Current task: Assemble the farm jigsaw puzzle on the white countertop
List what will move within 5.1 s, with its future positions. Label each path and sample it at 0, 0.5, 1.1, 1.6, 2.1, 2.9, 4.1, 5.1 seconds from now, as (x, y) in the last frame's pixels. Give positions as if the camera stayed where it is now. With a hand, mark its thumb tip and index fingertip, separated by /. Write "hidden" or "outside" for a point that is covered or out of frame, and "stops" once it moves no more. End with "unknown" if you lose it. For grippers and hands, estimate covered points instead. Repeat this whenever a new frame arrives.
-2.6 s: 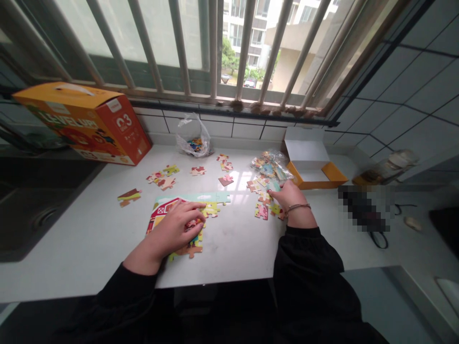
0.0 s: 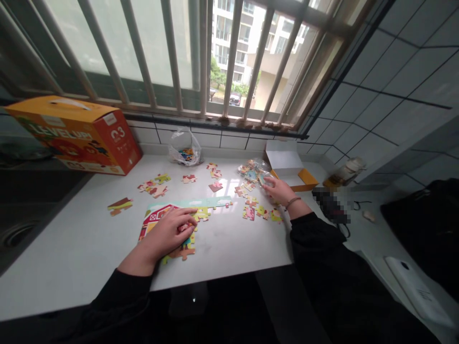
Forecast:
clear plastic bag of puzzle pieces: (254, 173) (255, 166) (256, 163) (257, 169) stops
yellow-green puzzle piece with red detail: (277, 201) (277, 201) (277, 201) (277, 201) (277, 202) (226, 210) stops
right hand: (263, 188)/(263, 180) (260, 157)/(259, 159) (266, 156)/(266, 158) (283, 203)/(275, 198) (283, 206)/(278, 201) (230, 209)/(227, 207) (227, 214)/(223, 211) (227, 215)/(224, 209)

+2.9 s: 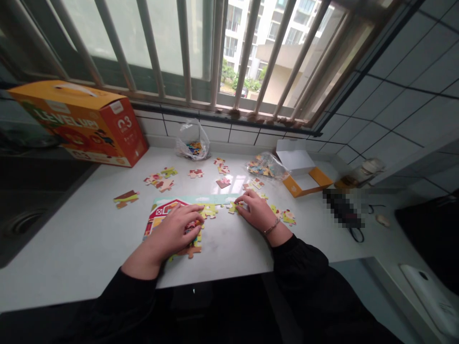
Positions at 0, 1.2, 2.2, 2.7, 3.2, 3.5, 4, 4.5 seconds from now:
left hand: (200, 228)/(201, 227) (201, 227)/(202, 227) (199, 228)/(202, 227) (199, 226)/(203, 224) (199, 225)/(205, 219) (200, 225)/(205, 221) (201, 224)/(201, 226) (175, 175)/(170, 171)
right hand: (237, 207)/(235, 204) (235, 212)/(230, 208) (234, 212)/(232, 207) (247, 194)/(245, 195) (244, 198)/(243, 201) stops

